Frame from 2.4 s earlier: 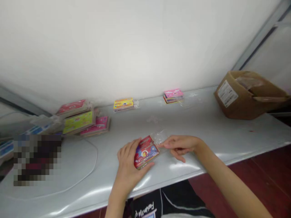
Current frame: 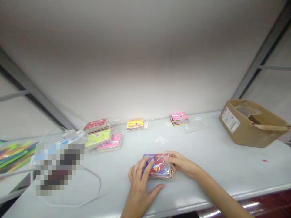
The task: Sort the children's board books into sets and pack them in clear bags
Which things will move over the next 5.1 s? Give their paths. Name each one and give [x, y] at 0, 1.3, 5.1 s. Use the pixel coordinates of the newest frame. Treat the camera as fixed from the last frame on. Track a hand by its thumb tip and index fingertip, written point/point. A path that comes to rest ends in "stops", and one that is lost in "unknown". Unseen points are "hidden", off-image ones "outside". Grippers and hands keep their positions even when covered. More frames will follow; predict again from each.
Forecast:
red and blue board book set in a clear bag: [156, 165] [137, 136] [135, 138]
left hand: [158, 184]/[153, 161] [138, 142]/[138, 132] [140, 143]/[138, 135]
right hand: [164, 160]/[157, 158] [170, 153]/[163, 148] unknown

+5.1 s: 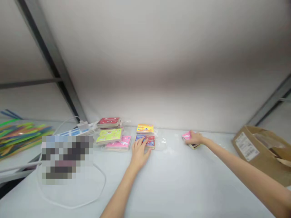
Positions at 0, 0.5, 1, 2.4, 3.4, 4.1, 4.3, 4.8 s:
red and blue board book set in a clear bag: [145, 142] [146, 142] [145, 142] [161, 155] [160, 155] [162, 156] [167, 158] [167, 160]
left hand: [149, 148]/[148, 140] [150, 149]/[149, 140] [148, 147]/[149, 140] [162, 156]/[162, 160] [159, 149]/[158, 154] [164, 154]/[164, 158] [169, 161]/[170, 166] [171, 163]/[173, 168]

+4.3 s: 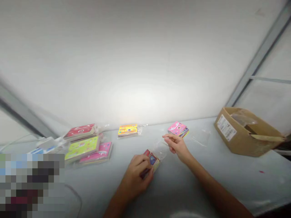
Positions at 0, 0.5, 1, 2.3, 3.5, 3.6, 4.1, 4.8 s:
red and blue board book set in a clear bag: [148, 165] [149, 166] [148, 165] [144, 173] [143, 168] stops
left hand: [151, 168]/[152, 173] [153, 170]/[155, 174] [152, 168]/[154, 173] [148, 178]/[150, 151] [148, 172]/[149, 149] stops
right hand: [164, 138]/[162, 138] [161, 144]/[157, 144] [161, 145]/[155, 147] [159, 151]/[160, 148] [157, 152]/[154, 144] [156, 154]/[153, 146] [154, 156]/[151, 153] [157, 146]/[156, 146]

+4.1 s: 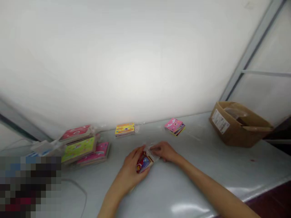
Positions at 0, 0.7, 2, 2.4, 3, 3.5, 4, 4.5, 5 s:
red and blue board book set in a clear bag: [141, 165] [141, 166] [141, 166] [135, 161] [135, 161] [136, 163] [137, 163] [137, 163] [140, 165]
left hand: [146, 168]/[145, 147] [147, 169]/[146, 147] [146, 169]/[145, 148] [142, 162]/[138, 142] [142, 161]/[138, 142] [143, 163]/[140, 144] stops
right hand: [152, 153]/[149, 150] [154, 143]/[154, 143] [157, 145]/[153, 145] [155, 150]/[151, 147] [156, 154]/[152, 150] [159, 151]/[155, 147] [162, 155]/[156, 150] [166, 154]/[157, 150] [162, 141]/[160, 135]

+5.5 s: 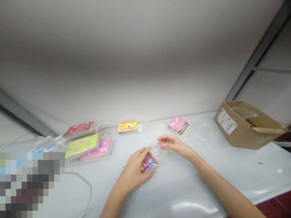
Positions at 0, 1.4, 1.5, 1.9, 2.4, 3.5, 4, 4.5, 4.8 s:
red and blue board book set in a clear bag: [145, 166] [141, 161] [141, 161] [141, 161] [140, 161] [144, 165] stops
left hand: [151, 170]/[152, 148] [147, 162]/[145, 143] [147, 162]/[145, 143] [147, 162]/[145, 143] [147, 162]/[144, 142] [150, 169]/[150, 148] [149, 165]/[148, 146] [149, 164]/[147, 145] [150, 167]/[149, 147]
right hand: [162, 145]/[158, 140] [151, 162]/[146, 157] [151, 161]/[146, 158] [151, 160]/[148, 159] [152, 155]/[151, 157] [164, 144]/[157, 142] [166, 135]/[165, 136] [162, 139]/[161, 141] [158, 144]/[155, 143]

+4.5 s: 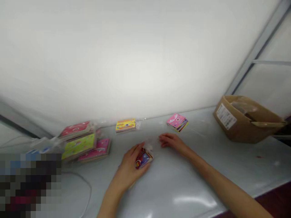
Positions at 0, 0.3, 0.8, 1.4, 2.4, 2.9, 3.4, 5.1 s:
red and blue board book set in a clear bag: [141, 162] [142, 163] [144, 159] [148, 160] [148, 164] [148, 163] [148, 163] [77, 142]
left hand: [147, 163]/[145, 144] [149, 165]/[147, 145] [150, 162]/[146, 141] [154, 167]/[146, 141] [158, 167]/[156, 147] [157, 166]/[152, 143] [158, 167]/[151, 143] [89, 140]/[83, 129]
right hand: [160, 137]/[159, 138] [156, 142]/[153, 142] [159, 137]/[155, 138] [154, 147]/[149, 155] [150, 154]/[147, 154] [150, 154]/[147, 153] [150, 157]/[147, 154] [153, 148]/[149, 151]

